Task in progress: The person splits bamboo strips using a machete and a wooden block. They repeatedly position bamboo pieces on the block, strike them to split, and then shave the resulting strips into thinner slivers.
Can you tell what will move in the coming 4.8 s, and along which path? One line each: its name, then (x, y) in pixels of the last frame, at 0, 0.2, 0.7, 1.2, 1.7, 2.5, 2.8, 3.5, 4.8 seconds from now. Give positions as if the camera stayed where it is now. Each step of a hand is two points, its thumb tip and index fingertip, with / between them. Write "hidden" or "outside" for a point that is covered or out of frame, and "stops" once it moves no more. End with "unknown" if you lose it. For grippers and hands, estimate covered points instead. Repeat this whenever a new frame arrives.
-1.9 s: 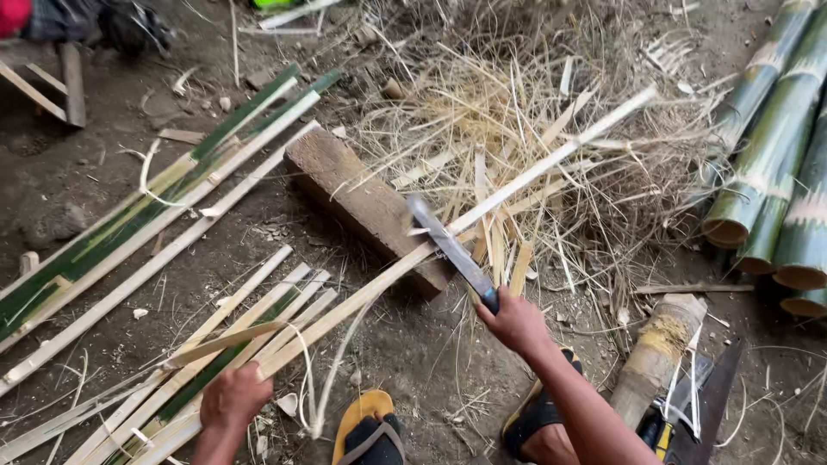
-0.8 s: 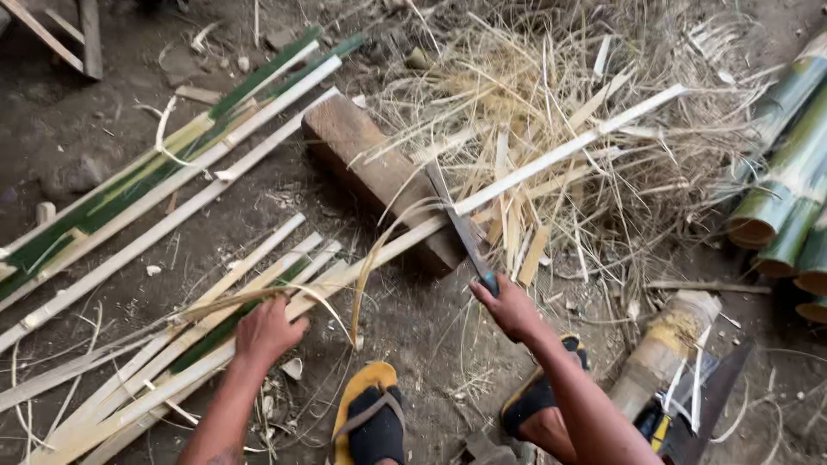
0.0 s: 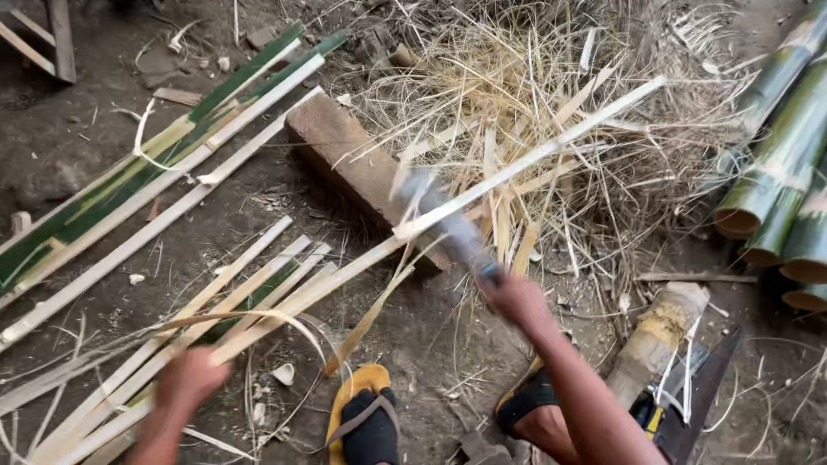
machete with dark handle: (455, 230) (479, 236) (507, 220) (491, 215) (492, 206) (484, 209) (478, 203) (432, 250) (494, 221)
long pale bamboo strip: (381, 252) (380, 268) (344, 285) (337, 282) (323, 284) (305, 311) (300, 294) (332, 289) (323, 299)
left hand: (235, 353)/(228, 347) (251, 358)/(248, 330) (266, 338)/(262, 331) (247, 349)/(241, 347) (290, 318)/(281, 314) (291, 319)/(287, 315) (285, 314)/(282, 313) (333, 289)/(328, 296) (342, 304)/(317, 302)
right hand: (476, 285)/(491, 287) (490, 270)/(508, 280) (506, 258)/(525, 267) (504, 268)/(532, 269) (491, 261)/(518, 268) (482, 259)/(508, 262) (477, 251)/(500, 261) (442, 305)/(466, 310) (488, 285)/(505, 299)

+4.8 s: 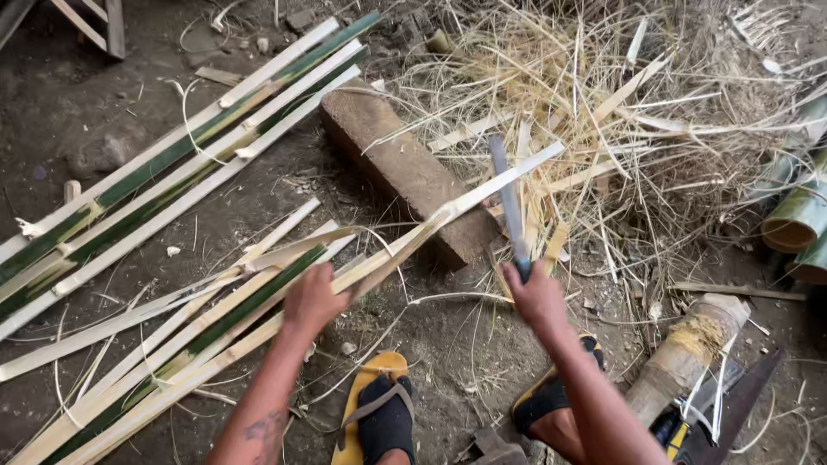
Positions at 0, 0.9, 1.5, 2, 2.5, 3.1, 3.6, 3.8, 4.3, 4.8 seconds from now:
machete with dark handle: (510, 209) (565, 220) (443, 293) (492, 304) (485, 306) (492, 310) (478, 274) (481, 275) (472, 265) (491, 274)
long pale bamboo strip: (339, 283) (282, 324) (334, 292) stops
thin bamboo offcut slivers: (174, 301) (174, 301) (161, 306) (333, 250) (316, 239) (330, 258) (357, 255) (357, 269) (342, 257) (281, 233)
left hand: (357, 289)/(333, 287) (269, 336)/(256, 322) (302, 242)/(291, 241) (445, 268)/(417, 220) (388, 236)/(364, 193) (411, 242)/(404, 224) (411, 263)/(411, 248) (404, 263)/(402, 260) (430, 259)/(424, 251) (432, 253)/(428, 253)
right hand: (503, 273)/(519, 288) (554, 270)/(558, 291) (443, 357)/(452, 373) (466, 347)/(478, 348) (462, 360)/(472, 350) (483, 351)/(477, 342) (476, 339)/(488, 332) (478, 341)/(487, 342) (478, 332)/(484, 324) (483, 337)/(491, 335)

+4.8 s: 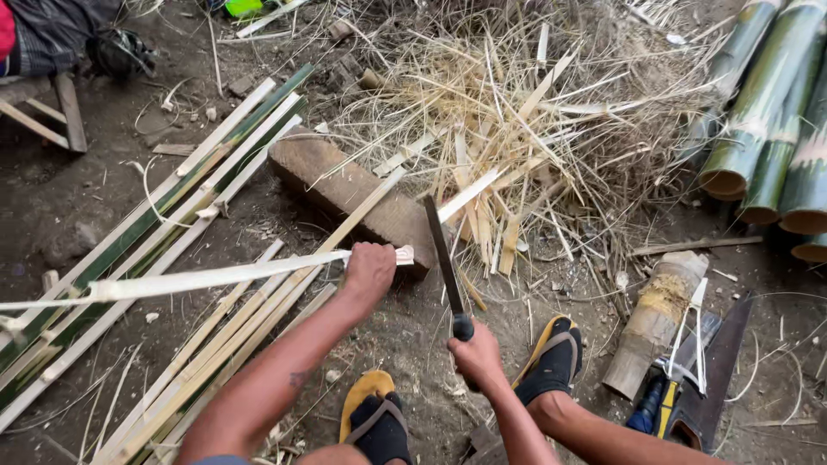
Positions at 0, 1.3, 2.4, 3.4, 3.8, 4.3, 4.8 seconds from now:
machete with dark handle: (448, 278) (418, 285) (440, 278) (419, 246) (371, 257) (371, 252) (357, 259)
long pale bamboo strip: (265, 304) (297, 259) (332, 229) (384, 229) (401, 177) (418, 167) (426, 159)
thin bamboo offcut slivers: (246, 271) (479, 116) stops
left hand: (388, 267)/(385, 267) (369, 209)/(370, 196) (299, 299)/(264, 266) (188, 405)/(186, 398) (283, 303)/(278, 305) (247, 349)/(244, 365) (269, 335)/(262, 349)
right hand: (449, 340)/(457, 337) (402, 331)/(410, 334) (424, 320)/(431, 327) (424, 301)/(449, 296) (389, 308)/(414, 296) (396, 302)/(421, 301) (399, 307)/(420, 301)

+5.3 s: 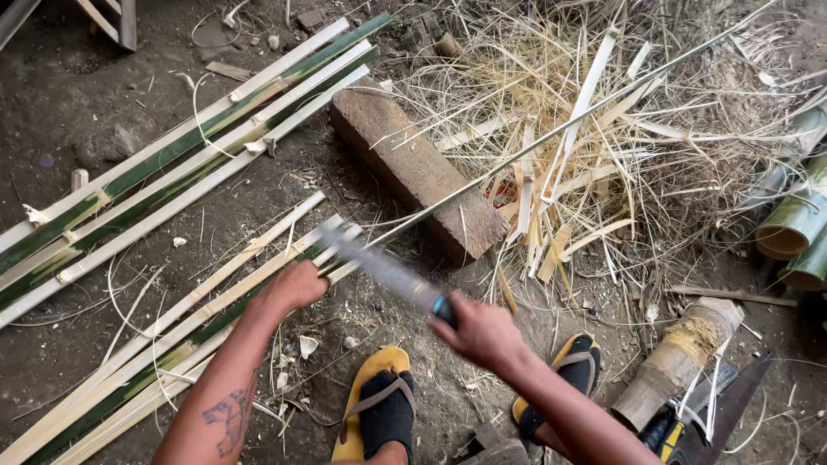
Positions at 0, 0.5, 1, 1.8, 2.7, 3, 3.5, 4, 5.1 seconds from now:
machete with dark handle: (390, 274) (409, 268) (465, 229) (460, 223) (431, 230) (378, 278) (446, 223) (398, 254) (471, 212)
long pale bamboo strip: (523, 152) (506, 158) (529, 165) (498, 180) (496, 176) (495, 176) (507, 173) (494, 185) (464, 193)
left hand: (322, 285)/(314, 296) (294, 299)/(284, 306) (338, 284)/(324, 281) (288, 308)/(279, 316) (258, 299)/(252, 316) (247, 309)/(237, 323) (365, 266)/(360, 274) (350, 277)/(341, 285) (299, 282)/(285, 293)
right hand: (439, 312)/(461, 305) (463, 311)/(479, 298) (485, 280)/(508, 288) (488, 278)/(499, 281) (461, 285)/(480, 289) (428, 320)/(450, 304) (457, 277)/(478, 290) (433, 306)/(458, 306) (488, 268)/(509, 272)

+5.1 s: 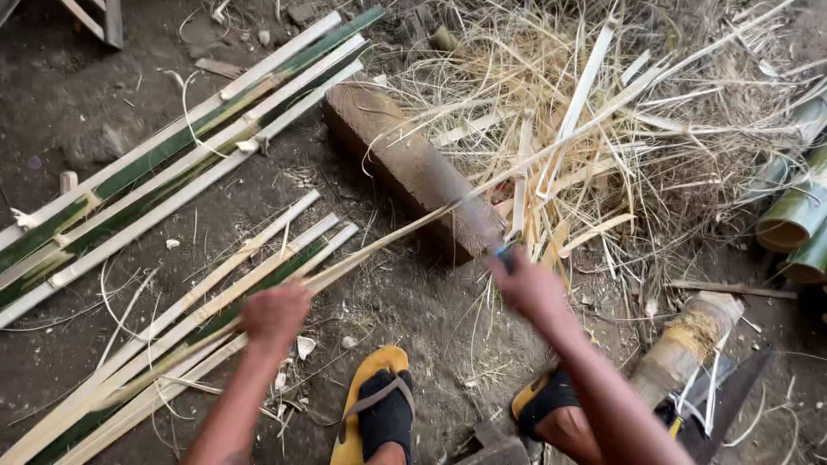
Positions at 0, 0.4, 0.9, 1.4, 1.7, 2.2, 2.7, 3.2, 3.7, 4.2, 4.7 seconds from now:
machete with dark handle: (473, 217) (428, 237) (452, 234) (508, 212) (383, 274) (485, 210) (546, 181) (397, 250) (436, 226) (534, 193) (450, 228)
long pale bamboo strip: (465, 198) (459, 206) (449, 211) (454, 203) (456, 190) (449, 202) (451, 198) (450, 195) (429, 203) (434, 207) (469, 190)
left hand: (300, 287)/(286, 298) (325, 277)/(319, 293) (259, 319)/(249, 315) (300, 301)/(283, 293) (317, 287)/(313, 299) (270, 310)/(259, 313) (240, 322)/(236, 328) (310, 283)/(305, 294) (247, 313)/(239, 318) (296, 305)/(274, 269) (353, 267)/(339, 272)
right hand: (489, 273)/(511, 277) (454, 300)/(474, 303) (484, 286)/(501, 293) (521, 262)/(538, 271) (428, 321)/(447, 313) (493, 265)/(517, 270) (549, 223)/(565, 235) (418, 306)/(440, 299) (468, 278)/(486, 276) (542, 247)/(563, 254) (474, 282)/(495, 281)

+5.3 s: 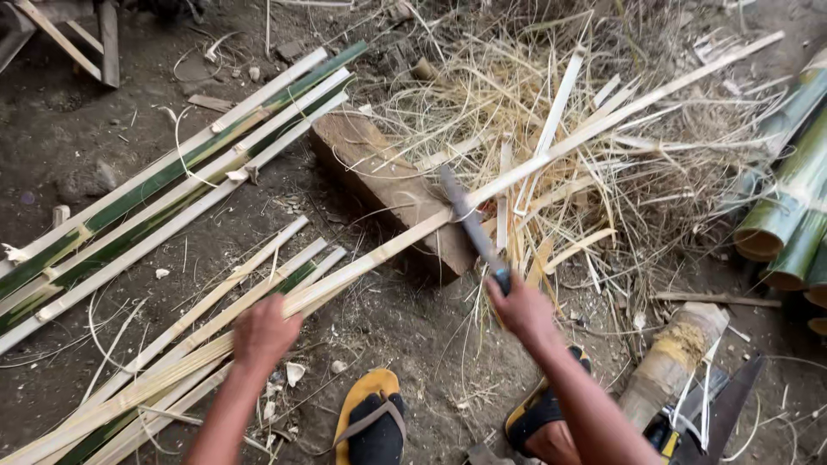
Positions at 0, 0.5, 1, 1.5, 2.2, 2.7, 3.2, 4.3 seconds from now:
machete with dark handle: (476, 230) (544, 186) (412, 250) (463, 236) (468, 251) (401, 265) (387, 300) (373, 288)
long pale bamboo strip: (420, 230) (435, 211) (445, 215) (435, 217) (444, 222) (435, 227) (435, 241) (413, 237)
left hand: (295, 312)/(283, 312) (256, 319)/(247, 332) (330, 286)/(321, 294) (272, 321)/(257, 334) (322, 315)/(317, 317) (341, 298)/(337, 307) (335, 308)/(328, 311) (320, 287)/(318, 307)
right hand: (488, 281)/(509, 285) (545, 240)/(563, 255) (427, 310)/(450, 306) (478, 277)/(493, 282) (500, 307)/(522, 300) (431, 329)/(460, 322) (437, 338)/(460, 326) (425, 333)/(449, 326)

